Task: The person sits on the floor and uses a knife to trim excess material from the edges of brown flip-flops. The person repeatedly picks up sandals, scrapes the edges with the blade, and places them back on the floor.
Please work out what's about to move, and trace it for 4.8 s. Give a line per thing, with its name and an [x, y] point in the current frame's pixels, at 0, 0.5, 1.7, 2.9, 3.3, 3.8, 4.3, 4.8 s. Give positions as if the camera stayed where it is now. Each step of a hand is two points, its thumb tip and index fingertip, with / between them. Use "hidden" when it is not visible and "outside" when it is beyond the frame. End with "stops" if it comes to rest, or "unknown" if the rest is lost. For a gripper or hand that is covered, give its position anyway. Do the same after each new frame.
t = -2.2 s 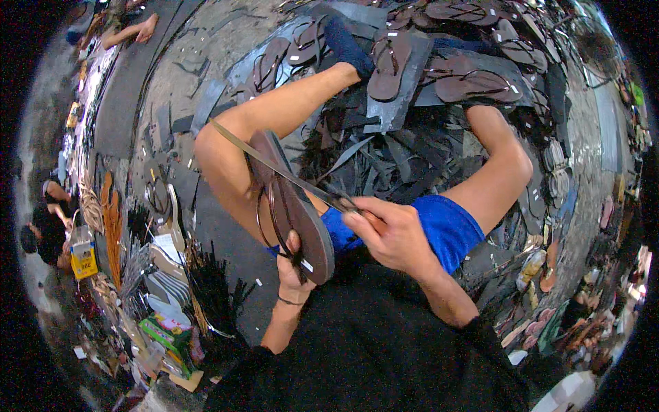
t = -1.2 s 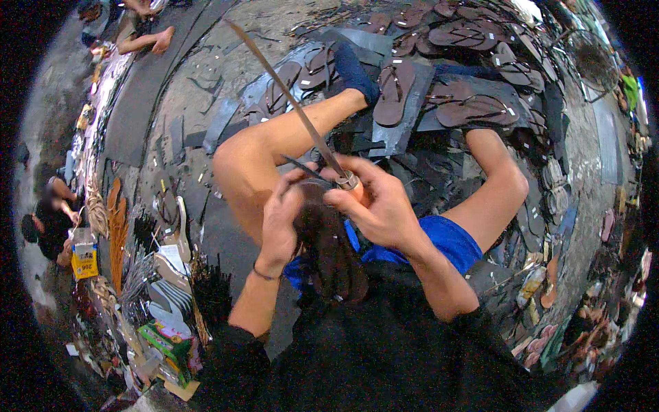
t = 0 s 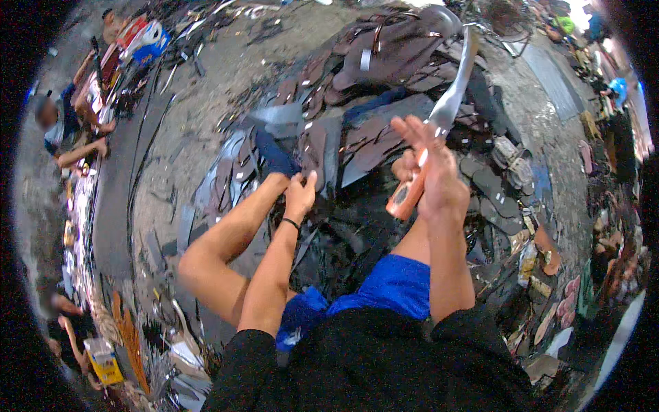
long knife with orange handle: [441, 122] [363, 157] [327, 243] [260, 297] [238, 223] [291, 229] [352, 240] [327, 291]
brown flip-flop: [396, 49] [368, 72] stops
brown flip-flop: [321, 149] [309, 174] [299, 269] [278, 334] [233, 264] [254, 241] [259, 262] [262, 275]
left hand: [315, 173]/[302, 175] [316, 188]/[317, 183] [302, 263]/[293, 245] [281, 321]/[275, 286] [258, 370]/[261, 335] [246, 230]/[260, 215] [269, 265]/[274, 250] [263, 274]/[274, 260]
right hand: [415, 147]/[403, 151] [358, 202]/[360, 201] [311, 251]/[317, 228] [317, 299]/[316, 282] [297, 274]/[301, 253] [335, 268]/[338, 250] [370, 275]/[368, 255] [380, 316]/[379, 301]

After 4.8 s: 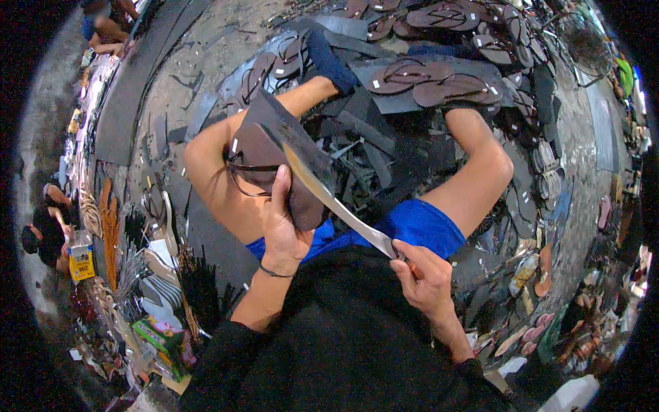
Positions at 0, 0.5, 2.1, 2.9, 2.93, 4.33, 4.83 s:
long knife with orange handle: [345, 214] [315, 219] [289, 111] [279, 201] [275, 197] [360, 204] [289, 202]
brown flip-flop: [276, 175] [280, 197] [287, 222] [259, 219] [261, 216] [289, 159] [274, 193]
left hand: [279, 174]/[295, 162] [280, 203]/[299, 196] [258, 173]/[259, 158] [248, 200]/[240, 176] [253, 202]/[244, 177] [278, 167]/[292, 154] [268, 212]/[275, 202]
right hand: [394, 261]/[399, 243] [357, 253]/[361, 238] [319, 192]/[331, 172] [353, 244]/[356, 220] [351, 239]/[353, 215] [398, 257]/[404, 242] [337, 238]/[338, 217]

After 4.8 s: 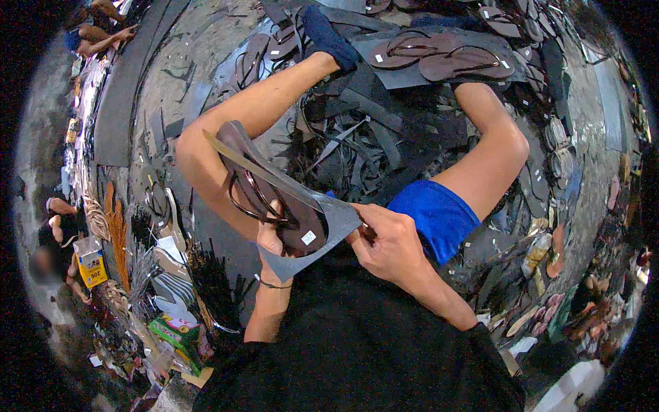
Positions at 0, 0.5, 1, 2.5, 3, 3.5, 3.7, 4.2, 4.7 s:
long knife with orange handle: [293, 193] [333, 138] [507, 71] [396, 133] [390, 98] [379, 67] [375, 55] [365, 29] [325, 22]
brown flip-flop: [273, 191] [291, 150] outside hidden hidden hidden hidden hidden hidden
brown flip-flop: [412, 48] [412, 48] [412, 48] [362, 74] [363, 75] [366, 75] [364, 72] [352, 67] [242, 145]
brown flip-flop: [465, 64] [465, 64] [465, 64] [403, 41] [398, 38] [398, 37] [394, 34] [396, 46] [388, 43]
left hand: [272, 203]/[279, 190] [285, 182]/[297, 171] [392, 54]/[377, 37] [371, 115]/[374, 95] [377, 117]/[379, 94] [381, 118]/[382, 94] [376, 117]/[378, 92] [359, 103]/[355, 83] [231, 216]/[222, 199]
right hand: [347, 228]/[347, 206] [346, 195]/[346, 188] [483, 77]/[471, 78] [401, 187]/[411, 178] [393, 143]/[403, 136] [387, 119]/[390, 104] [389, 99]/[393, 82] [388, 55]/[385, 34] [319, 41]/[326, 51]

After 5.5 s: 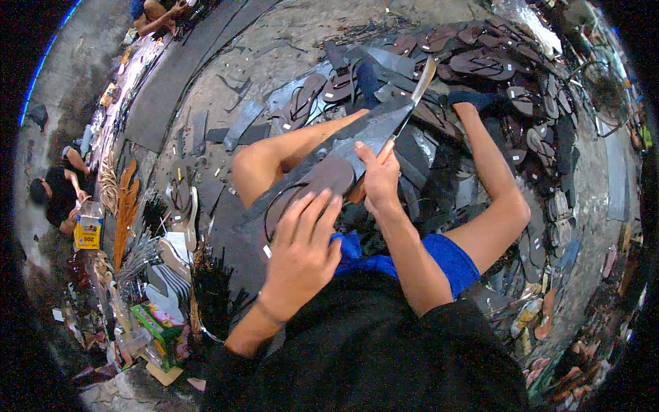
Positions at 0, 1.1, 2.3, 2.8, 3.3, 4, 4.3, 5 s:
long knife with orange handle: [404, 122] [387, 144] [372, 219] [357, 238] [312, 183] [356, 141] [365, 166] [327, 212]
brown flip-flop: [307, 201] [327, 184] [318, 184] [305, 195] [307, 198] [329, 231] [300, 223] [317, 257]
left hand: [331, 236]/[329, 202] [352, 257]/[370, 249] [325, 190]/[334, 180] [311, 201]/[325, 195] [311, 203]/[323, 200] [336, 251]/[329, 234] [270, 158]/[281, 155] [303, 207]/[298, 192]
right hand: [359, 144]/[365, 137] [389, 188]/[377, 188] [404, 264]/[409, 242] [392, 278]/[394, 259] [354, 228]/[357, 212] [349, 174]/[348, 182] [390, 222]/[392, 201] [388, 250]/[390, 228]

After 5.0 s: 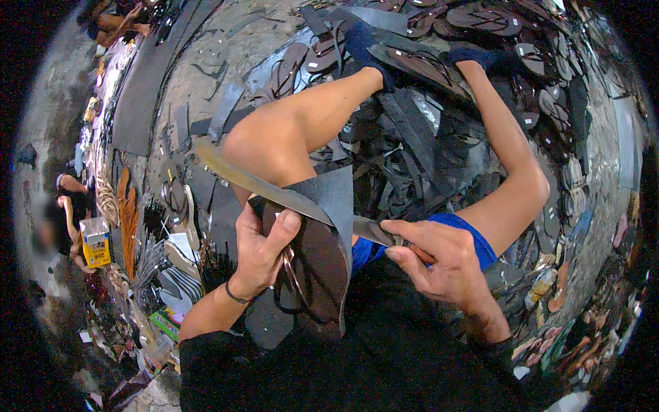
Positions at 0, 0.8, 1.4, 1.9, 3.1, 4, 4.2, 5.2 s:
long knife with orange handle: [319, 214] [318, 206] [425, 169] [387, 214] [309, 178] [351, 198] [354, 239] [344, 119]
brown flip-flop: [312, 268] [330, 268] [309, 145] [313, 182] [294, 191] [281, 241] [297, 263] [279, 173]
left hand: [290, 213]/[284, 193] [338, 233]/[334, 203] [350, 161]/[351, 144] [345, 216]/[351, 202] [290, 222]/[308, 220] [250, 182]/[263, 171] [271, 204]/[286, 194] [345, 291]/[354, 244]
right hand: [392, 253]/[393, 226] [410, 231]/[412, 219] [448, 235]/[455, 216] [421, 260]/[427, 243] [347, 209]/[347, 187] [416, 235]/[414, 214] [410, 276]/[409, 254] [399, 216]/[381, 172]

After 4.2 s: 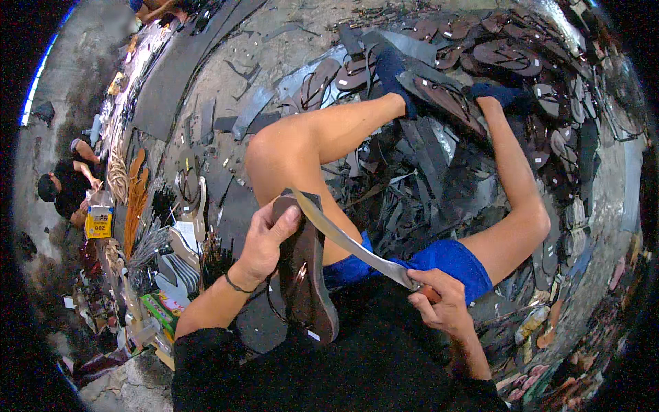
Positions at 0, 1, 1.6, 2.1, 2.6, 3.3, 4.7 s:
long knife with orange handle: [362, 252] [374, 140] [391, 223] [390, 180] [530, 171] [480, 133] [351, 238]
brown flip-flop: [305, 268] [303, 181] [336, 197] [337, 205] [554, 81] stops
brown flip-flop: [450, 104] [450, 104] [450, 104] [450, 104] [450, 104] [390, 163] [312, 277]
left hand: [295, 207]/[308, 200] [356, 291]/[368, 252] [353, 195]/[367, 190] [356, 217]/[360, 210] [436, 105]/[433, 115] [425, 268]/[430, 250] [326, 243]/[334, 228]
right hand: [411, 293]/[412, 273] [410, 232]/[399, 192] [418, 278]/[426, 259] [397, 225]/[393, 220] [526, 178]/[508, 167] [454, 152]/[452, 159] [417, 275]/[419, 250]

